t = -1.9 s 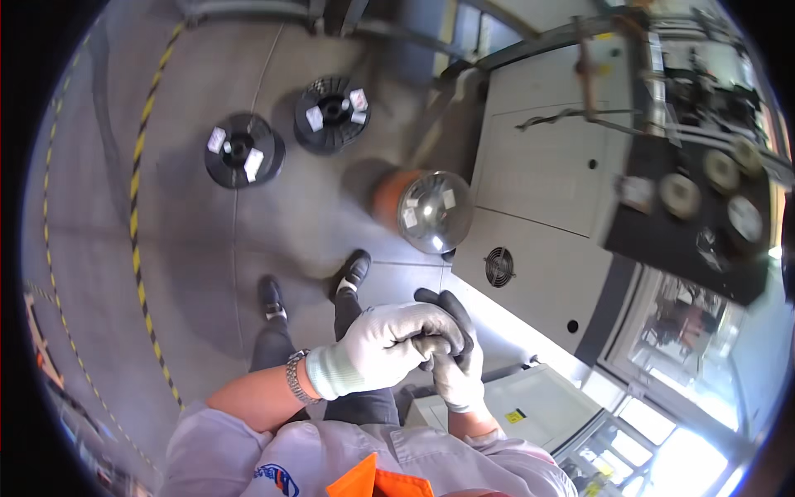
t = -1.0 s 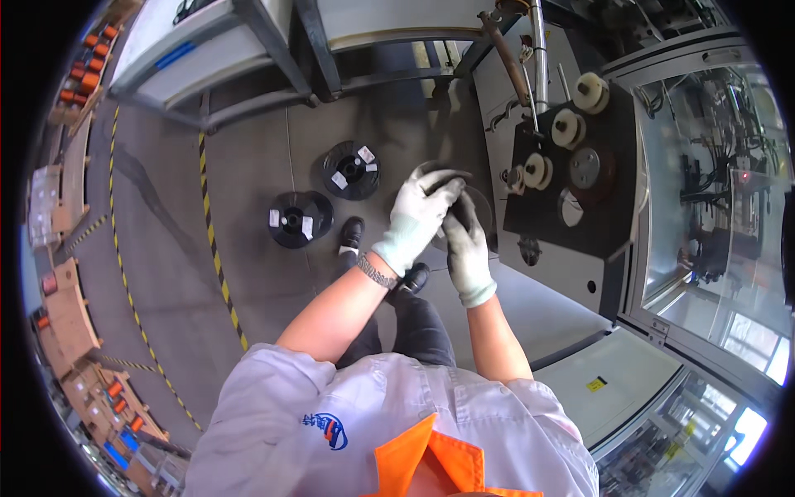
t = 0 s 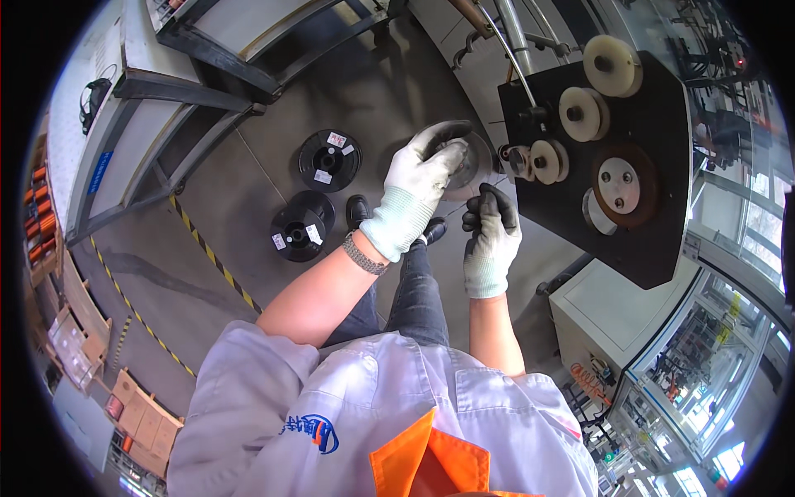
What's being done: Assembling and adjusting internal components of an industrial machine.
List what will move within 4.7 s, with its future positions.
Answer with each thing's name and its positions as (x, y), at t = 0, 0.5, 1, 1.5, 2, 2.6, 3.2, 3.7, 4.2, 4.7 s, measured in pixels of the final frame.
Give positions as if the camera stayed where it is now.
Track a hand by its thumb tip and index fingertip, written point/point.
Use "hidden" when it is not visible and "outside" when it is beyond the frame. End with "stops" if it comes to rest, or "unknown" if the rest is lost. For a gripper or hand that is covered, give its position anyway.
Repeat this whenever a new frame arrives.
thin copper wire: (478, 178) (473, 165) (472, 163) (500, 153) (511, 160) (514, 155) (508, 153) (496, 148) (467, 138) (493, 157)
left hand: (457, 147)/(466, 129) (461, 150)/(467, 130) (462, 152)/(467, 131) (492, 165)/(496, 131) (502, 165)/(498, 140) (497, 148)/(498, 132) (499, 142)/(492, 131) (494, 129)/(495, 144) (469, 100)/(469, 108) (473, 157)/(488, 126)
right hand: (489, 197)/(483, 187) (481, 183)/(475, 174) (476, 178)/(470, 169) (476, 169)/(475, 152) (500, 178)/(501, 161) (494, 174)/(500, 159) (502, 171)/(516, 153) (490, 164)/(498, 143) (479, 189)/(464, 168) (503, 199)/(495, 181)

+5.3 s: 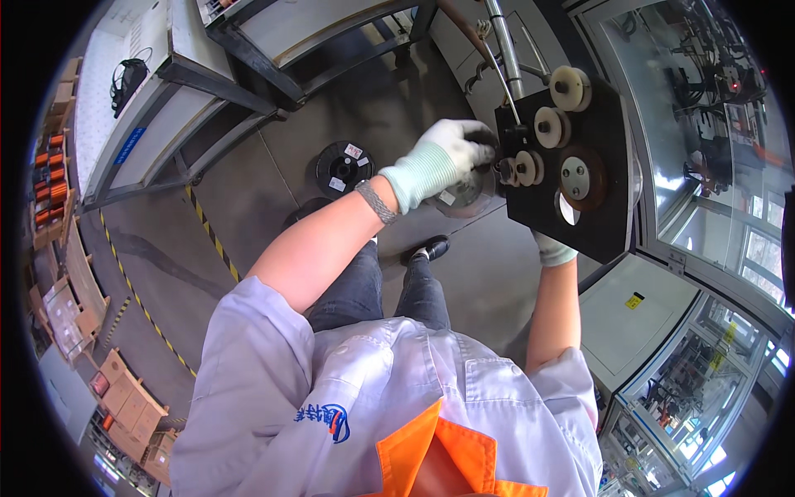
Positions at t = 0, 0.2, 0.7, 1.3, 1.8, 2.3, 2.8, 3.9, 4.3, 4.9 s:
thin copper wire: (496, 152) (473, 98) (374, 163) (383, 212) (376, 216) (442, 178) (500, 192) (509, 215) (504, 211) (495, 202)
left hand: (491, 154)/(495, 149) (452, 93)/(465, 97) (340, 175)/(349, 168) (351, 232)/(361, 218) (349, 229)/(361, 220) (433, 175)/(436, 134) (512, 205)/(509, 168) (505, 164)/(512, 177) (506, 169)/(499, 183) (503, 159)/(507, 176)
right hand: (543, 186)/(560, 157) (584, 168)/(588, 143) (532, 182)/(541, 145) (543, 169)/(524, 169) (502, 228)/(477, 225) (500, 219)/(490, 206) (506, 205)/(499, 185) (526, 224)/(527, 242) (515, 216)/(522, 234) (500, 214)/(488, 197)

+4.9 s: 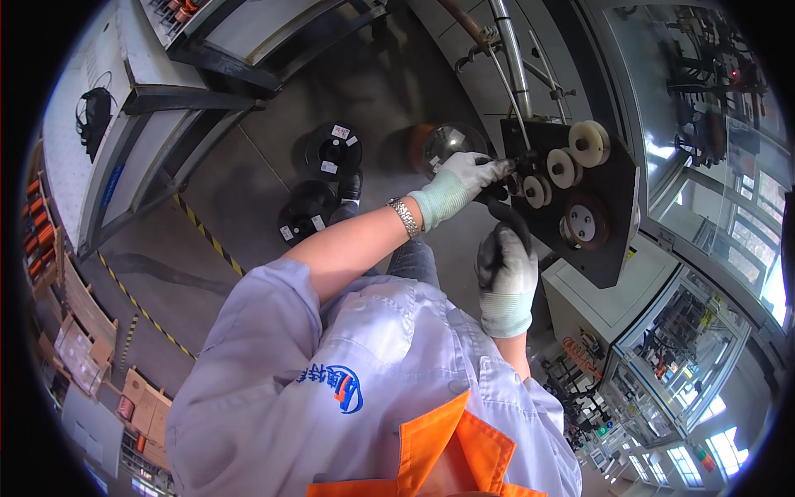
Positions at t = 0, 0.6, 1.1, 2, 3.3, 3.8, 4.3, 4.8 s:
thin copper wire: (499, 206) (510, 243) (488, 281) (485, 290) (521, 237) (518, 250) (503, 250) (503, 281)
left hand: (504, 159)/(507, 171) (510, 174)/(509, 180) (512, 175)/(514, 178) (506, 176)/(517, 174) (518, 187)/(509, 186) (512, 181)/(507, 178) (504, 186)/(519, 177) (508, 168)/(509, 179)
right hand: (508, 228)/(495, 209) (531, 244)/(530, 259) (534, 239)/(517, 226) (546, 187)/(560, 165) (541, 252)/(527, 238) (526, 270)/(517, 254) (499, 304)/(489, 289) (501, 323)/(493, 313)

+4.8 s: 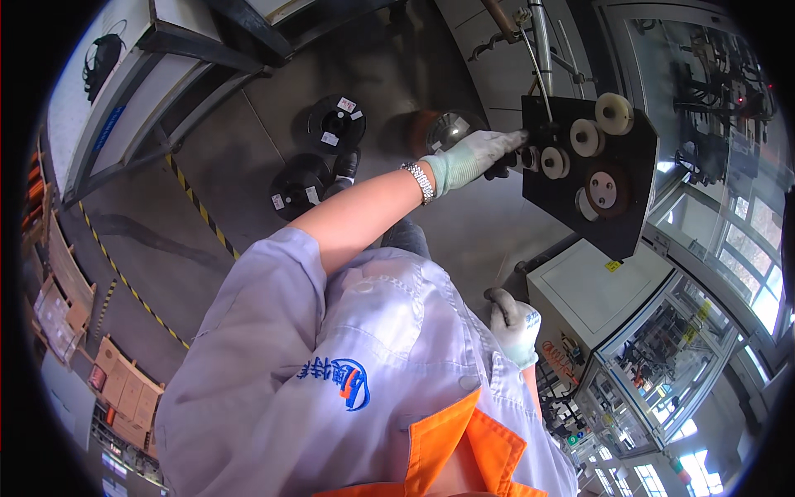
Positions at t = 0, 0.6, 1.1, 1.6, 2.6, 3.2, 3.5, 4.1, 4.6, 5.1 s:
thin copper wire: (504, 261) (486, 261) (490, 268) (548, 272) (544, 219) (551, 236) (556, 236) (546, 230) stops
left hand: (522, 145)/(520, 159) (534, 147)/(520, 167) (515, 186)/(529, 148) (499, 142)/(501, 148) (524, 172)/(531, 139) stops
right hand: (500, 305)/(492, 294) (481, 295)/(475, 283) (488, 303)/(483, 292) (558, 322)/(555, 298) (590, 299)/(584, 266) (560, 158)/(566, 139) (554, 157)/(557, 137) (552, 155)/(560, 131) (562, 157)/(562, 133) (556, 148)/(564, 120)

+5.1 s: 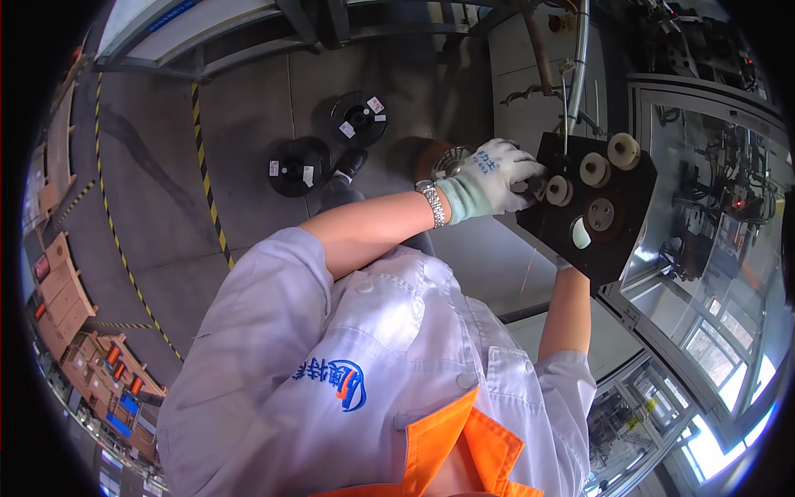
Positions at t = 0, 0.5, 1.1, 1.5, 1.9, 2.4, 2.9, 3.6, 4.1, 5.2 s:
thin copper wire: (530, 261) (527, 269) (504, 199) (419, 116) (421, 107) (502, 28) (518, 315) (538, 57) (658, 199) (570, 217)
left hand: (527, 199)/(538, 176) (531, 194)/(529, 166) (563, 176)/(572, 180) (483, 48)/(500, 63) (509, 66)/(517, 82) outside (488, 372)/(508, 381) (528, 24)/(547, 56) (708, 130)/(698, 164) (540, 150)/(533, 165)
right hand: (557, 199)/(572, 176) (544, 201)/(558, 180) (539, 204)/(545, 189) (560, 194)/(598, 169) (576, 202)/(615, 167) (502, 238)/(476, 237) (567, 245)/(569, 265) (551, 168)/(549, 183) (604, 276)/(613, 251) (615, 297)/(616, 273)

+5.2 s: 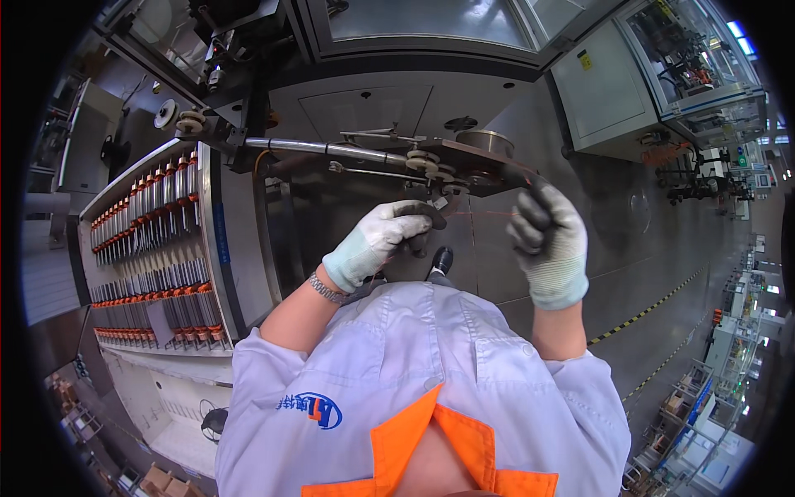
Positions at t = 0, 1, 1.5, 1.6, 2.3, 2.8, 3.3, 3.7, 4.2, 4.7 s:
thin copper wire: (478, 212) (442, 210) (460, 186) (548, 191) (604, 254) (632, 205) (508, 174) (445, 164) (424, 156) (302, 168)
left hand: (425, 225)/(436, 220) (436, 200)/(432, 188) (401, 185)/(418, 184) (402, 192)/(415, 183) (567, 285)/(580, 270) (673, 131)/(667, 138) unknown
right hand: (545, 182)/(525, 178) (433, 232)/(438, 228) (507, 199)/(488, 195) (598, 206)/(580, 194) (715, 317)/(721, 298) (578, 208)/(593, 134) (648, 130)/(634, 88) (495, 192)/(491, 174) (444, 180)/(443, 163) (357, 231)/(329, 191)

